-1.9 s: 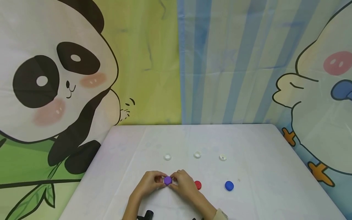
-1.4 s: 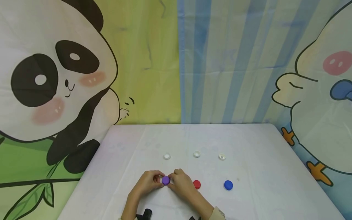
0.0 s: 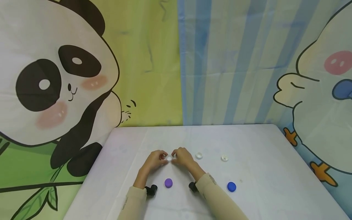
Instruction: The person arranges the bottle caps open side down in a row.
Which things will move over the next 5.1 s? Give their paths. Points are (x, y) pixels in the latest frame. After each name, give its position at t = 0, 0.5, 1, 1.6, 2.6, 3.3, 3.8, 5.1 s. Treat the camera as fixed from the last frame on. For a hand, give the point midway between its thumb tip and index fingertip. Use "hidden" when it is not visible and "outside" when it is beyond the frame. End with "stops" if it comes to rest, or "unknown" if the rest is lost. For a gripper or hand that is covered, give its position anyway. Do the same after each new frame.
plain white bottle cap: (169, 158) (171, 154) (184, 153) (201, 169) (202, 171) (199, 166) (200, 169) (202, 172)
left hand: (166, 159) (169, 155) (180, 155) (197, 171) (198, 172) (195, 169) (197, 171) (199, 175)
right hand: (171, 159) (172, 156) (184, 155) (203, 171) (203, 174) (203, 171) (203, 173) (202, 175)

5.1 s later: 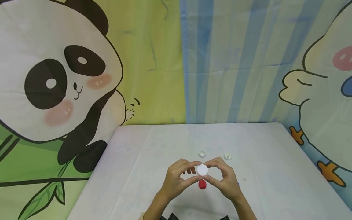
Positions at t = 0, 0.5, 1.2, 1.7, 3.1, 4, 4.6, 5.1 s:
plain white bottle cap: (202, 170) (200, 170) (191, 158) (185, 147) (177, 155) stops
white bottle cap with blue logo: (202, 154) (202, 154) (202, 154) (202, 154) (202, 154) (202, 154) (203, 152) (208, 146)
left hand: (200, 172) (197, 173) (188, 161) (180, 149) (172, 156) (198, 151) (200, 153) (203, 148)
right hand: (203, 172) (201, 172) (192, 161) (183, 149) (179, 156) (204, 152) (203, 154) (208, 148)

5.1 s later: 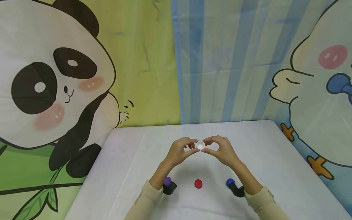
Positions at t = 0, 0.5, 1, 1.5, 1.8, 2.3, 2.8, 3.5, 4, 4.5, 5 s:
white bottle cap with blue logo: (200, 145) (204, 162) (203, 168) (204, 167) (203, 168) (202, 168) (201, 166) (201, 164) (202, 168) (202, 166) (201, 163)
left hand: (197, 148) (200, 164) (199, 171) (199, 167) (199, 169) (199, 169) (198, 167) (198, 166) (198, 169) (199, 168) (197, 165)
right hand: (202, 148) (206, 164) (204, 171) (205, 170) (204, 170) (203, 170) (203, 166) (204, 168) (203, 169) (203, 168) (202, 165)

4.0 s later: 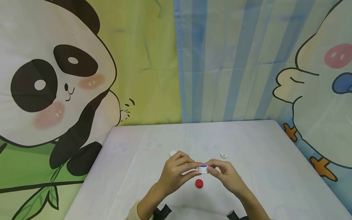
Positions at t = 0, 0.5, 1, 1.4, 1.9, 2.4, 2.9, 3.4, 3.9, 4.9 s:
white bottle cap with blue logo: (203, 169) (204, 167) (202, 164) (202, 151) (200, 151) (199, 157) stops
left hand: (200, 170) (200, 169) (199, 165) (199, 153) (198, 152) (197, 158) (197, 159) (207, 153) (221, 157) (227, 157)
right hand: (204, 169) (204, 168) (203, 165) (204, 153) (200, 153) (200, 158) (200, 159) (213, 156) (226, 154) (229, 159)

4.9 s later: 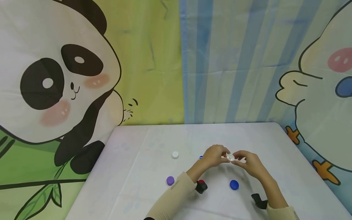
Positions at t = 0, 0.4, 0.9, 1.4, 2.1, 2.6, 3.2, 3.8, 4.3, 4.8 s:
white bottle cap with gray square print: (230, 157) (234, 157) (230, 167) (228, 168) (229, 168) (232, 169) (230, 171) (228, 164) (229, 168) (229, 169)
left hand: (229, 159) (232, 159) (227, 168) (225, 169) (227, 170) (226, 168) (225, 171) (224, 166) (225, 168) (225, 169)
right hand: (232, 160) (237, 161) (233, 170) (230, 170) (231, 171) (233, 171) (231, 173) (232, 168) (230, 169) (228, 169)

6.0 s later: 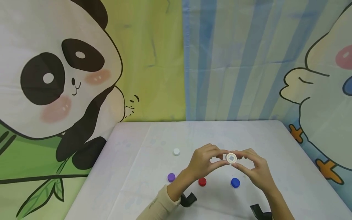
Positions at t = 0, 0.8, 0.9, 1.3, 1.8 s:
left hand: (228, 159) (231, 152) (231, 154) (230, 158) unknown

